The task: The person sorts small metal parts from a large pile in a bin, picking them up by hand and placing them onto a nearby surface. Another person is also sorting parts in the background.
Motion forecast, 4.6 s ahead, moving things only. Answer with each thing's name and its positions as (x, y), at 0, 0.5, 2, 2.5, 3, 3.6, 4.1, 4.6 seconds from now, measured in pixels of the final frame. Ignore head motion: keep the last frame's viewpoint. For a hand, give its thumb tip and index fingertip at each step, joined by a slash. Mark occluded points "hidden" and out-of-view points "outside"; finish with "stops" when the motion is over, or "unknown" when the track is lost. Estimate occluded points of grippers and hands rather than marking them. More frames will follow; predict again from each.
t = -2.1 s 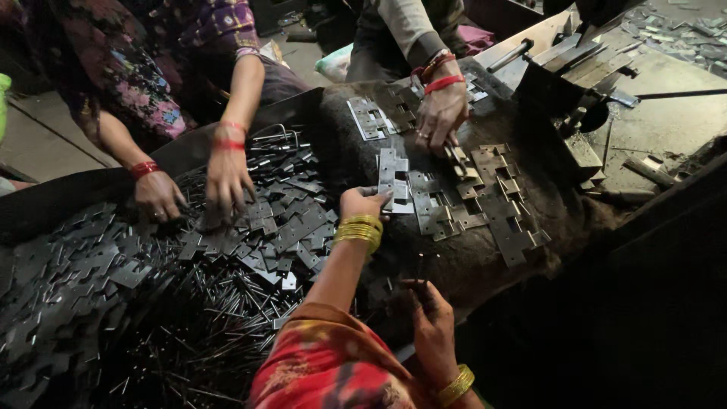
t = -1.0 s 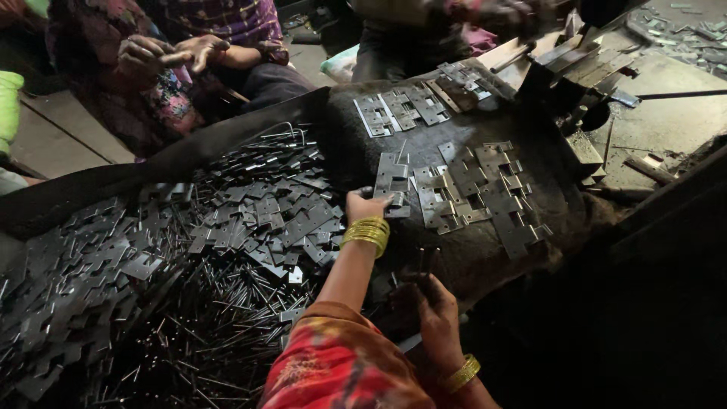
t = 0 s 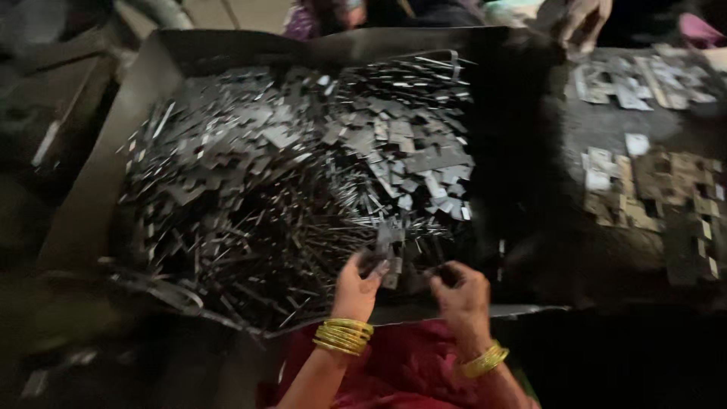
steel butt hinge: (389, 252) (331, 239) (368, 255) (374, 250) (455, 232) (428, 233) (469, 259) (447, 248)
notched steel hinge leaf: hidden hidden hidden hidden (364, 252) (364, 252) (363, 246) (357, 222)
left hand: (382, 259)/(376, 241) (320, 225)/(319, 220) (334, 255)/(332, 247) (358, 274)/(355, 255) (345, 275)/(345, 262) (349, 277)/(347, 267) (368, 266)/(368, 266) (354, 223)/(355, 211)
right hand: (427, 273)/(428, 266) (394, 227)/(390, 219) (452, 253)/(452, 244) (394, 238)/(398, 245) (465, 227)/(459, 224) (429, 242)/(434, 239) (480, 233)/(476, 231) (441, 244)/(433, 237)

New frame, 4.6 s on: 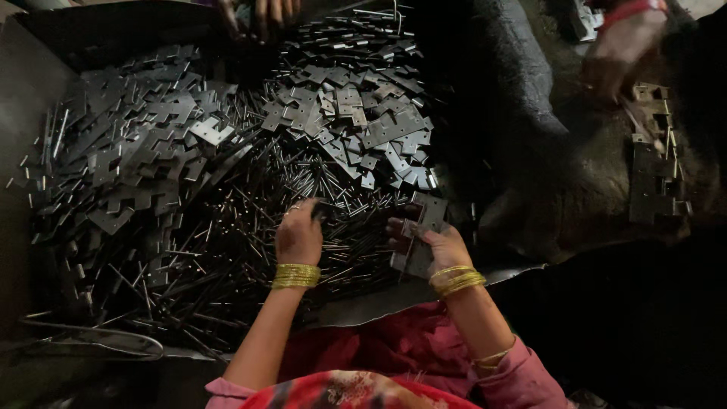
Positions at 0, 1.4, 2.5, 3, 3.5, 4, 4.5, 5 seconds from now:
steel butt hinge: (418, 234) (335, 271) (623, 110) (594, 131) stops
steel butt hinge: hidden hidden (255, 223) (298, 283) (292, 251) (466, 237) (459, 246) (424, 247)
notched steel hinge leaf: hidden hidden hidden hidden hidden (396, 173) (379, 242) (358, 237)
left hand: (317, 213)/(315, 199) (298, 301)/(302, 280) (233, 238)/(232, 237) (299, 266)/(314, 261) (303, 239)/(315, 235) (403, 168)/(403, 182) (354, 255)/(352, 267) (355, 243)/(346, 233)
right hand: (413, 221)/(404, 213) (338, 276)/(322, 247) (644, 119)/(700, 81) (372, 213)/(364, 205) (368, 207)/(371, 209) (472, 227)/(462, 224) (457, 230)/(445, 219) (415, 238)/(413, 225)

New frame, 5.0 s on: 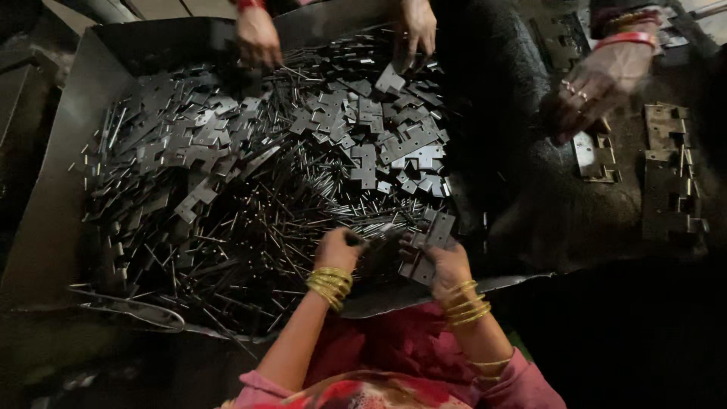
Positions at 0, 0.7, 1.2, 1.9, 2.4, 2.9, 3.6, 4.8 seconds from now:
steel butt hinge: (427, 245) (350, 255) (292, 287) (595, 135) (585, 136) (585, 136) (585, 136) hidden
steel butt hinge: hidden hidden hidden (178, 235) (404, 223) (404, 208) (401, 239) (357, 244)
notched steel hinge leaf: (363, 166) (363, 166) (363, 166) (363, 166) (363, 166) (363, 166) (357, 222) (332, 257)
left hand: (363, 245)/(355, 236) (354, 262)/(353, 256) (228, 250)/(237, 243) (195, 254)/(190, 239) (373, 258)/(355, 237) (358, 192)/(348, 188) (342, 232)/(340, 221) (332, 265)/(331, 250)
right hand: (420, 241)/(418, 230) (364, 238)/(361, 234) (343, 277)/(335, 270) (581, 148)/(617, 143) (398, 220)/(394, 214) (413, 207)/(417, 207) (398, 226)/(392, 224) (357, 221)/(355, 211)

